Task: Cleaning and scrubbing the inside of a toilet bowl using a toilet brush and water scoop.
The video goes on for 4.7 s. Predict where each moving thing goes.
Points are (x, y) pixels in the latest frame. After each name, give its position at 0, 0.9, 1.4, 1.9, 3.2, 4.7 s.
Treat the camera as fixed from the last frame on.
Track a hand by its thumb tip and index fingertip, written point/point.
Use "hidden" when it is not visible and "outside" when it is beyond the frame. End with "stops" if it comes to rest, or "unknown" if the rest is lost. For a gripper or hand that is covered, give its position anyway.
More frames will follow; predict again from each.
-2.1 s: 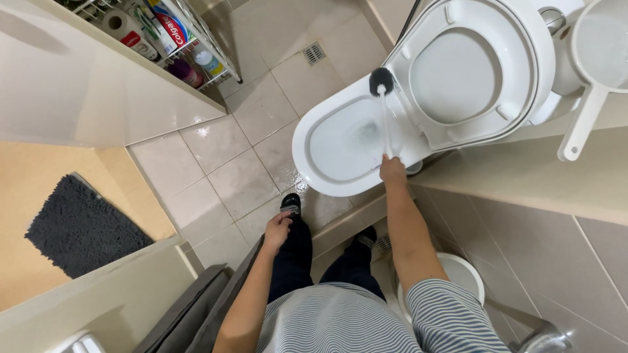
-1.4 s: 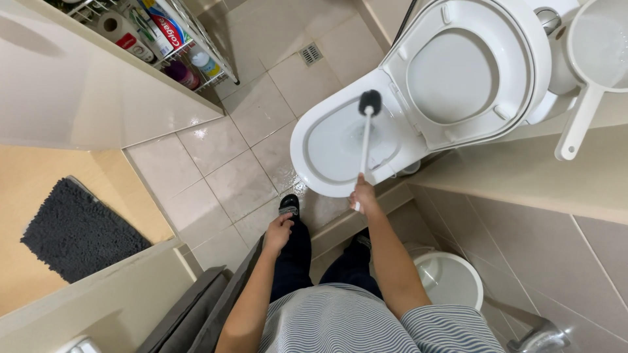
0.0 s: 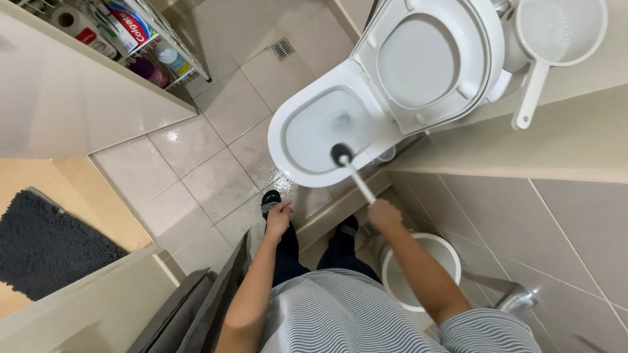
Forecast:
toilet brush with black head and white handle: (355, 176) (381, 145) (354, 110) (317, 131) (347, 171) (383, 148)
left hand: (287, 207)/(291, 202) (295, 210)/(298, 203) (280, 208)/(282, 201) (260, 203)/(260, 193) (279, 206)/(280, 198) (295, 202)/(296, 195)
right hand: (371, 206)/(377, 210) (410, 162)/(411, 160) (379, 135)/(378, 124) (320, 154)/(317, 155) (357, 195)/(358, 195) (411, 168)/(408, 159)

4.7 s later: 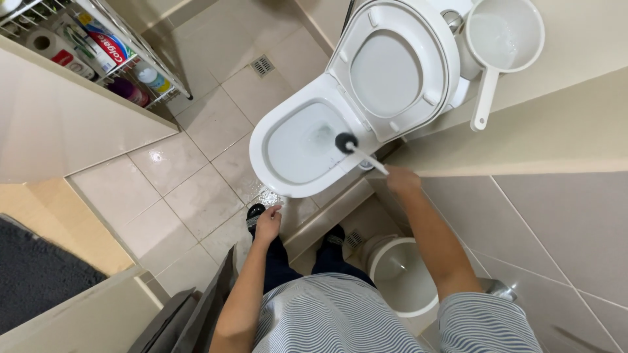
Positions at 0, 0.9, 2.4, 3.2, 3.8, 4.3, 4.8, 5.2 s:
toilet brush with black head and white handle: (363, 155) (333, 116) (288, 172) (334, 181) (307, 191) (322, 191) (310, 194) (340, 180)
left hand: (278, 211)/(279, 204) (262, 212)/(262, 206) (259, 220)/(259, 214) (264, 219)/(265, 213) (264, 221)/(265, 214) (276, 207)/(277, 201) (285, 199)/(287, 193) (282, 204)/(282, 196)
right hand: (390, 174)/(387, 165) (340, 154)/(344, 145) (306, 204)/(306, 190) (350, 198)/(351, 193) (325, 218)/(325, 203) (343, 219)/(344, 211) (336, 225)/(336, 209) (350, 207)/(354, 197)

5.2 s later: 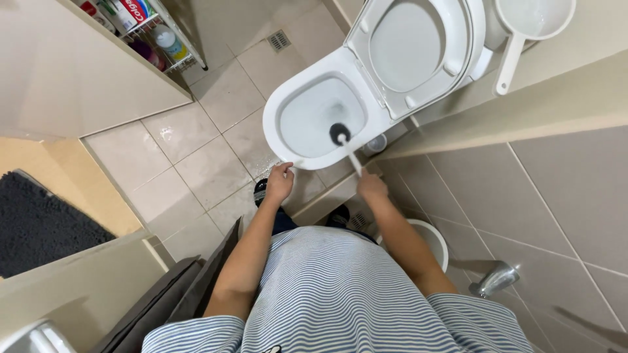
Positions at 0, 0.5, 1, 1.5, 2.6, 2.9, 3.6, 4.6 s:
toilet brush with black head and white handle: (349, 152) (313, 158) (303, 160) (319, 163) (298, 149) (344, 154) (376, 120) (347, 51)
left hand: (290, 171)/(291, 164) (275, 180)/(276, 173) (272, 190)/(273, 184) (272, 188)/(271, 182) (267, 190)/(267, 183) (274, 185)/(275, 180) (297, 178)/(298, 172) (274, 181)/(276, 175)
right hand: (359, 179)/(362, 170) (328, 185)/(325, 175) (312, 180)/(312, 172) (328, 189)/(328, 174) (304, 174)/(306, 168) (369, 178)/(367, 177) (400, 149)/(393, 139) (363, 93)/(360, 79)

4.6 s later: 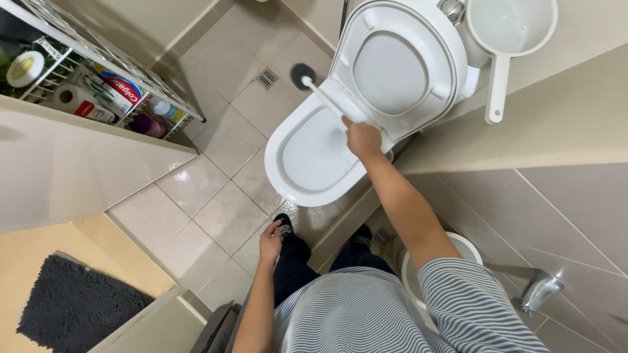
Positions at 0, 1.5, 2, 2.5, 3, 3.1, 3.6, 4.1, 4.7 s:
toilet brush with black head and white handle: (323, 96) (347, 131) (367, 171) (406, 184) (405, 197) (407, 196) (421, 184) (397, 183) (329, 162)
white plastic water scoop: (509, 27) (509, 27) (509, 27) (509, 27) (478, 36) (480, 36) (558, 57) (443, 131) (289, 154)
left hand: (280, 228)/(281, 221) (280, 220)/(285, 216) (331, 181)/(336, 176) (450, 107)/(450, 109) (459, 75)/(454, 84) (459, 79)/(451, 88) (482, 108)/(470, 116) (392, 177)/(385, 178) (293, 200)/(288, 200)
right hand: (347, 132)/(341, 118) (369, 156)/(365, 145) (391, 192)/(383, 185) (415, 177)/(414, 179) (414, 188)/(413, 194) (414, 188)/(413, 195) (419, 195)/(417, 194) (393, 191)/(392, 197) (327, 152)/(322, 155)

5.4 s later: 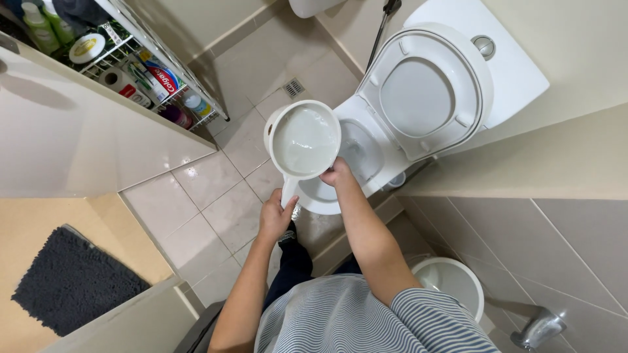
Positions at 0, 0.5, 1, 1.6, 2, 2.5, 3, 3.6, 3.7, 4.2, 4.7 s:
toilet brush with black head and white handle: (331, 170) (337, 158) (336, 178) (356, 187) (360, 195) (382, 215) (391, 206) (369, 200) (360, 210) (354, 202) (331, 200)
white plastic water scoop: (302, 144) (296, 142) (305, 154) (504, 140) outside (622, 85) (615, 85) (484, 118) stops
left hand: (297, 197)/(290, 196) (289, 198)/(282, 194) (295, 205)/(291, 206) (412, 185)/(406, 188) (499, 158)/(490, 164) (503, 114)/(494, 128) (495, 111)/(487, 124) (402, 137)/(403, 138) (364, 158)/(365, 159) (301, 213)/(304, 217) (310, 229)/(314, 230)
right hand: (327, 153)/(319, 149) (321, 151)/(314, 149) (327, 180)/(324, 181) (364, 216)/(368, 219) (371, 225)/(377, 232) (382, 220)/(388, 230) (394, 212)/(398, 220) (381, 222)/(380, 226) (370, 228)/(369, 231) (361, 230)/(365, 228) (345, 236)/(349, 232)

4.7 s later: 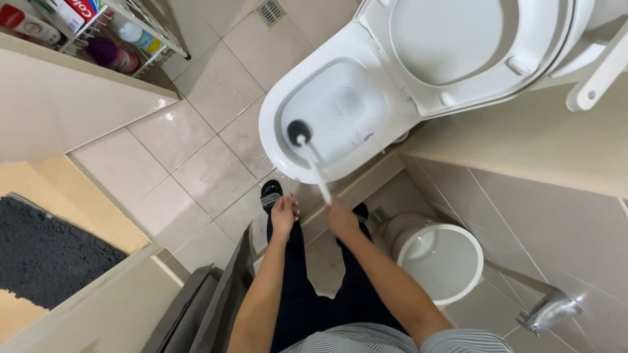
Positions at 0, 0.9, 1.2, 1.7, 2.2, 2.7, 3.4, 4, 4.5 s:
toilet brush with black head and white handle: (311, 161) (307, 151) (307, 148) (305, 147) (306, 143) (308, 141) (330, 121) (343, 121) (313, 146)
left hand: (288, 195)/(294, 195) (266, 183)/(276, 174) (240, 202)/(249, 190) (210, 219)/(209, 211) (243, 175)/(234, 162) (255, 155)/(238, 141) (308, 174)/(303, 165) (312, 173)/(308, 169) (309, 172)/(306, 169)
right hand: (329, 203)/(334, 197) (328, 192)/(325, 193) (328, 191)/(327, 195) (327, 190)/(326, 191) (326, 186)/(325, 188) (326, 186)/(325, 189) (337, 167)/(337, 175) (362, 163)/(368, 163) (329, 192)/(329, 193)

